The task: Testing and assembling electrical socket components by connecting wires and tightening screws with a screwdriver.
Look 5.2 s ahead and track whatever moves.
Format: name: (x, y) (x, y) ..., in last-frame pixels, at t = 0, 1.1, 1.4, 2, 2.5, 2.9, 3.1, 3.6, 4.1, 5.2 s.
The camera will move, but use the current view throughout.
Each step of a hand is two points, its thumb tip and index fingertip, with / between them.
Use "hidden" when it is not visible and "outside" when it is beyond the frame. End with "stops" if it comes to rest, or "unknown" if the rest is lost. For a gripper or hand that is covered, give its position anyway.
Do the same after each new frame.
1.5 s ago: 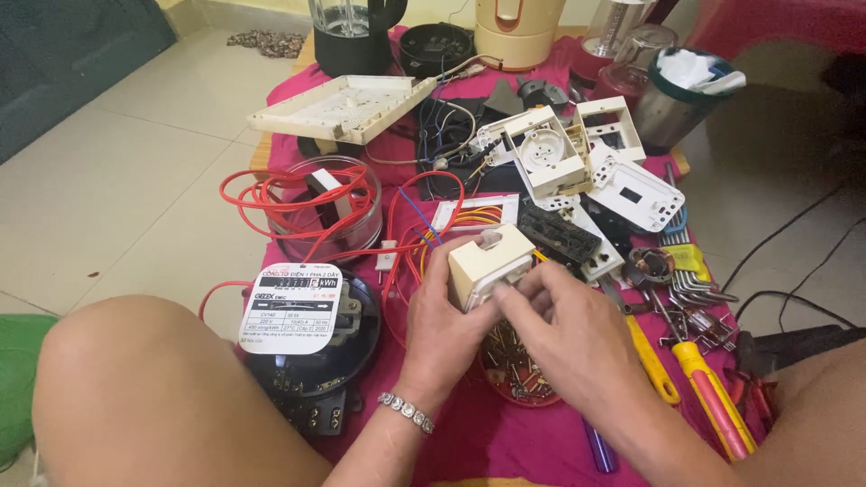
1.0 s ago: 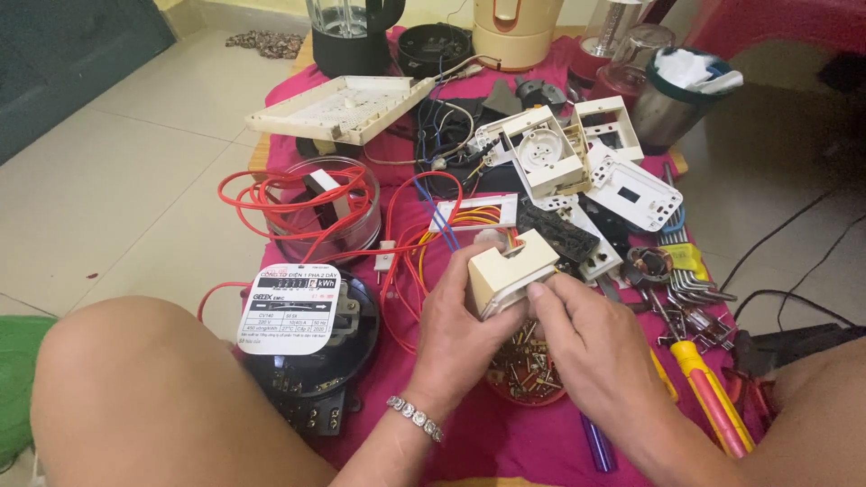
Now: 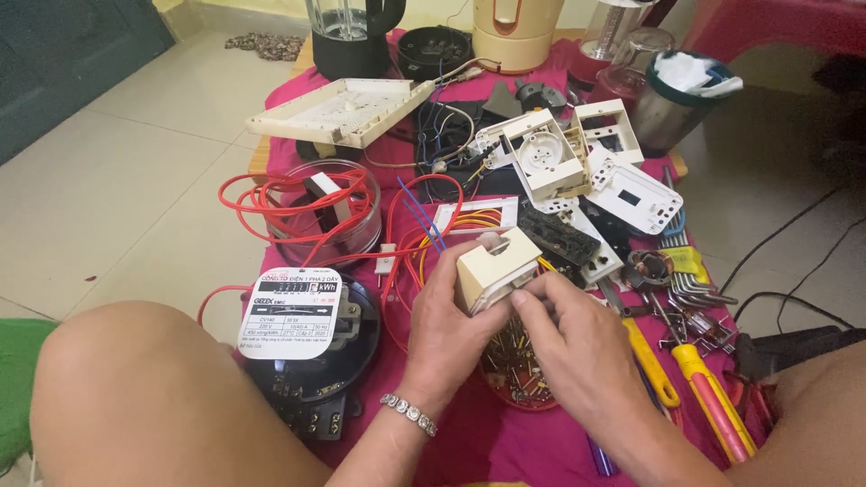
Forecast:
cream socket box with wires: (498, 268) (494, 270) (495, 271) (493, 268) (489, 252) (537, 261) (538, 260) (512, 247) (516, 267) (502, 260)
left hand: (507, 309)/(486, 244) (506, 308)/(483, 246) (507, 306)/(484, 249) (505, 302)/(483, 245) (513, 289)/(480, 237) (554, 298)/(521, 238) (558, 295)/(523, 240) (533, 285)/(503, 241) (524, 305)/(508, 247) (517, 297)/(493, 237)
right hand: (523, 301)/(526, 314) (519, 297)/(524, 309) (529, 292)/(522, 310) (526, 293)/(526, 300) (478, 342)/(522, 257) (511, 315)/(558, 266) (517, 314)/(571, 265) (502, 319)/(525, 250) (521, 314)/(519, 258) (490, 328)/(531, 243)

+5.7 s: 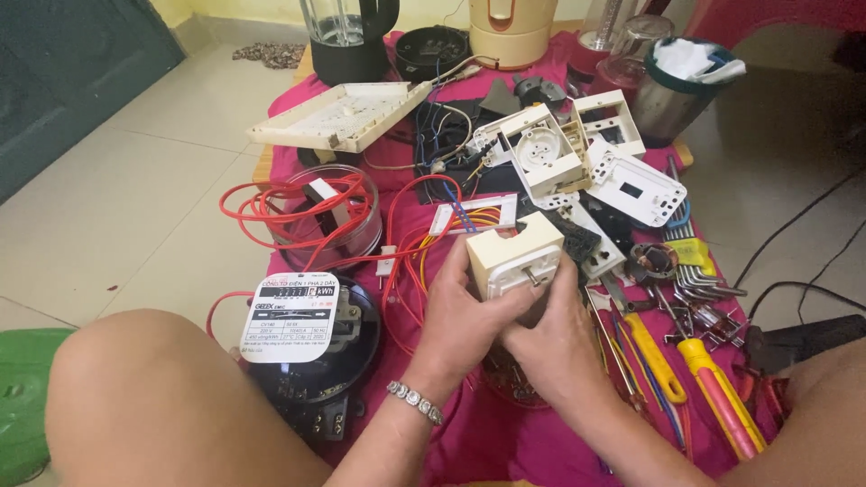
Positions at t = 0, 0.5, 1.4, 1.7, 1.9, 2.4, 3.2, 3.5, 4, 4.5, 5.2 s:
cream socket box with wires: (516, 260) (527, 271) (509, 279) (507, 281) (507, 281) (518, 277) (515, 288) (488, 293) (482, 284) stops
long red-handled screwdriver: (621, 368) (621, 368) (621, 368) (621, 368) (621, 368) (621, 368) (621, 368) (621, 368) (621, 368) (633, 354) (578, 377)
left hand: (530, 297)/(510, 241) (435, 232)/(456, 240) (456, 242)/(448, 232) (444, 228)/(444, 233) (440, 231)/(439, 228) (448, 229)/(427, 234) (531, 339)/(514, 269) (498, 330)/(483, 251) (492, 314)/(491, 243) (483, 310)/(487, 243) (483, 308)/(489, 238)
right hand: (497, 318)/(550, 250) (490, 319)/(548, 253) (478, 335)/(527, 259) (479, 334)/(523, 262) (479, 335)/(522, 264) (488, 326)/(532, 258) (484, 356)/(539, 269) (632, 339)/(630, 325) (648, 371)/(645, 362) (660, 393)/(663, 384) (614, 471)/(601, 409)

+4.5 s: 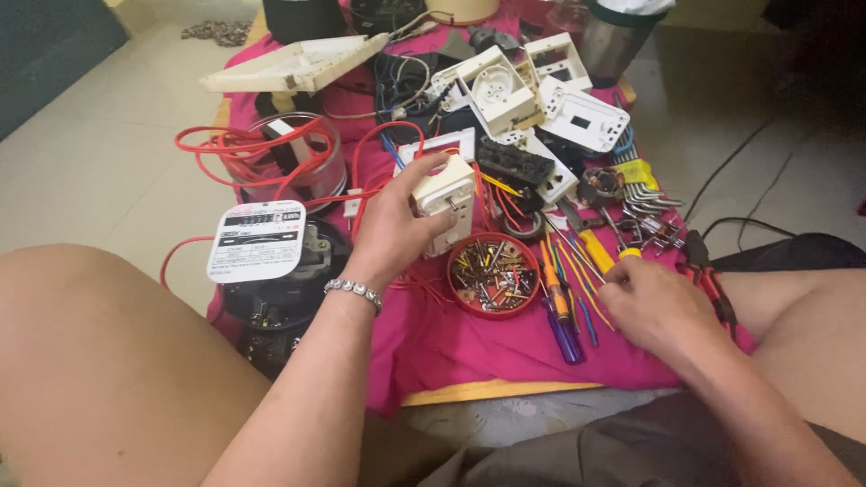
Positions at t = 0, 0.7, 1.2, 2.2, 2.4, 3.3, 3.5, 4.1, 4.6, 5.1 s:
long red-handled screwdriver: (590, 272) (538, 284) (534, 280) (529, 287) (540, 306) (538, 308) (539, 301) (542, 307) (549, 312) (548, 318)
right hand: (611, 290)/(615, 287) (567, 340)/(555, 295) (565, 335)/(550, 293) (554, 334)/(558, 324) (578, 312)/(541, 323) (574, 314)/(536, 332) (558, 331)/(555, 332) (578, 313)/(546, 337) (583, 314)/(547, 346) (575, 325)/(542, 345)

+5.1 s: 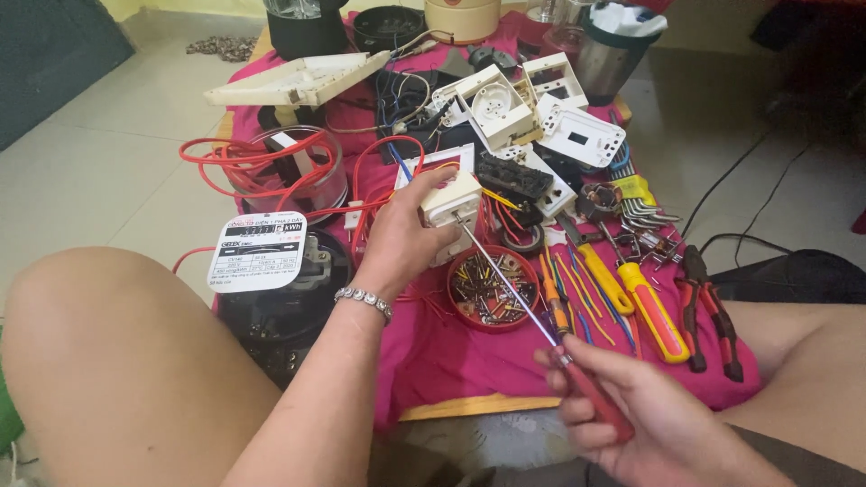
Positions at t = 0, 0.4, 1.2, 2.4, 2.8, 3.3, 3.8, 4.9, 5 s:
long red-handled screwdriver: (547, 333) (546, 322) (546, 325) (546, 325) (545, 313) (550, 324) stops
right hand: (574, 341)/(541, 360) (577, 343)/(559, 354) (574, 337)/(555, 358) (585, 331)/(551, 343) (579, 334)/(560, 330) (586, 326)/(559, 343) (584, 319)/(553, 335) (580, 331)/(540, 361) (585, 323)/(547, 364)

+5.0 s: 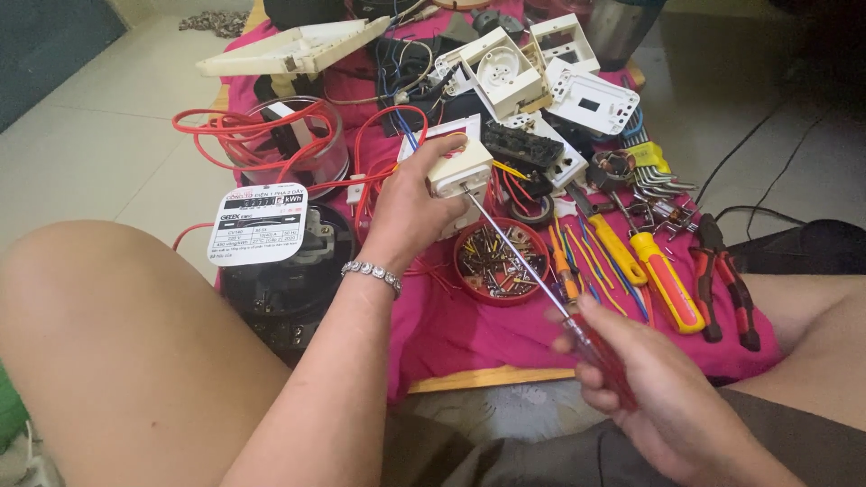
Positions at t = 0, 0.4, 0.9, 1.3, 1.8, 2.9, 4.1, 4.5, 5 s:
right hand: (595, 297)/(555, 340) (589, 308)/(546, 339) (567, 320)/(557, 323) (577, 321)/(557, 317) (580, 319)/(570, 319) (596, 302)/(552, 334) (574, 328)/(567, 320) stops

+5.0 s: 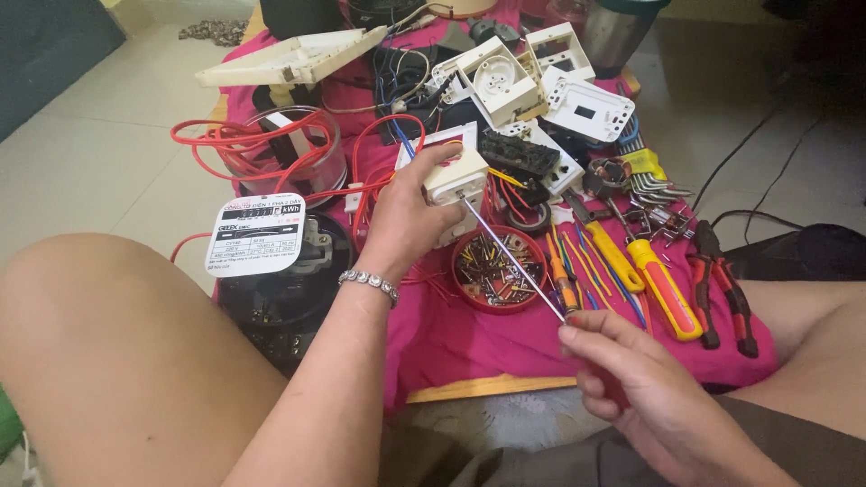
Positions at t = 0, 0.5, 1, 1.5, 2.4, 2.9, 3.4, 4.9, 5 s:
right hand: (575, 336)/(564, 327) (578, 332)/(562, 327) (578, 326)/(561, 330) (583, 319)/(552, 341) (581, 321)/(557, 328) (586, 311)/(551, 336) (584, 316)/(538, 345) (578, 319)/(550, 336) (570, 338)/(559, 337)

